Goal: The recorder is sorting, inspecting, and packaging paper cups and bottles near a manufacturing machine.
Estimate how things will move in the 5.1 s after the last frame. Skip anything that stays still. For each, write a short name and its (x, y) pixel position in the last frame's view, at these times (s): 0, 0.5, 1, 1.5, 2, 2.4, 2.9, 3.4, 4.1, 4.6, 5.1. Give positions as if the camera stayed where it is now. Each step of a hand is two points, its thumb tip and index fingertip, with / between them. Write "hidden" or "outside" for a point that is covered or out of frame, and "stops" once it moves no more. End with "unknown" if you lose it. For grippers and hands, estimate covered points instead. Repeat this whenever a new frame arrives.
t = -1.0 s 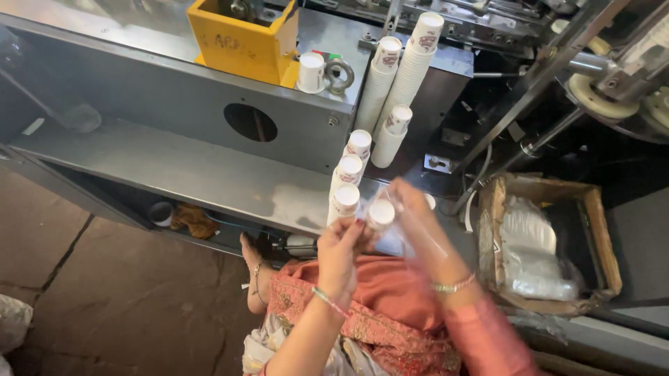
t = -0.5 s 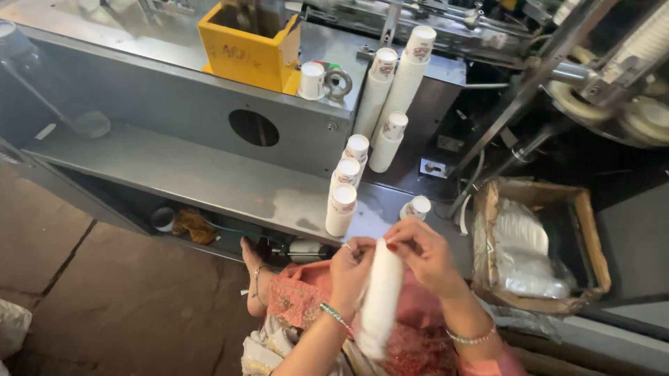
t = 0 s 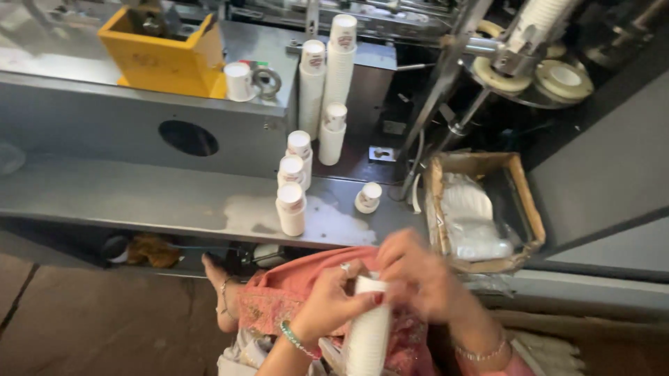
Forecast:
stack of white paper cups: (367, 329) (529, 345) hidden hidden hidden hidden hidden hidden hidden hidden hidden
clear plastic sleeve: (368, 319) (532, 347) hidden hidden hidden hidden hidden hidden hidden hidden hidden
stack of white paper cups: (291, 175) (291, 175) (291, 175) (291, 175) (291, 175) (291, 175) (318, 202) (304, 210) stops
clear plastic sleeve: hidden hidden (454, 205) (407, 295) (363, 297) (364, 292) (355, 296) (348, 313) (360, 308) (346, 296) (351, 304)
single white paper cup: (370, 194) (370, 194) (370, 194) (370, 194) (370, 194) (370, 194) hidden hidden (356, 174) hidden hidden
left hand: (381, 304)/(375, 290) (359, 262)/(362, 264) (348, 265)/(351, 266) (378, 267)/(378, 259) (331, 266)/(334, 271) (333, 264)/(325, 274) (325, 273)/(322, 280) (327, 282)/(326, 283) (332, 283)/(330, 285) (320, 288)/(329, 269) (318, 266)/(326, 269)
right hand: (391, 273)/(393, 263) (489, 271)/(498, 271) (451, 205)/(452, 203) (411, 275)/(409, 270) (380, 281)/(379, 279) (334, 217)/(333, 215) (318, 198)/(322, 182) (319, 205)/(326, 195) (355, 184)/(360, 172) (327, 221)/(320, 206) (360, 252)/(356, 265)

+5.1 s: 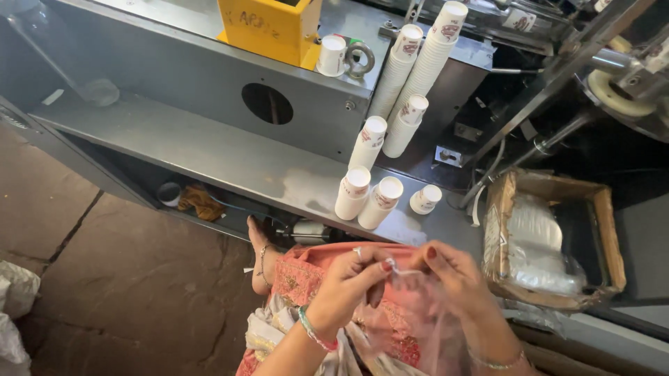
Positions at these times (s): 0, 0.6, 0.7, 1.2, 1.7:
stack of white paper cups: (379, 204) (379, 204) (379, 204) (380, 270) (419, 311)
clear plastic sleeve: (413, 313) (413, 295) (414, 262) (383, 285) (427, 301)
left hand: (385, 265)/(390, 270) (383, 240)/(389, 246) (374, 210)/(383, 214) (365, 246)/(368, 243) (424, 293)/(427, 283)
right hand: (432, 262)/(422, 274) (418, 228)/(416, 230) (423, 195)/(422, 197) (390, 224)/(391, 224) (449, 262)/(448, 258)

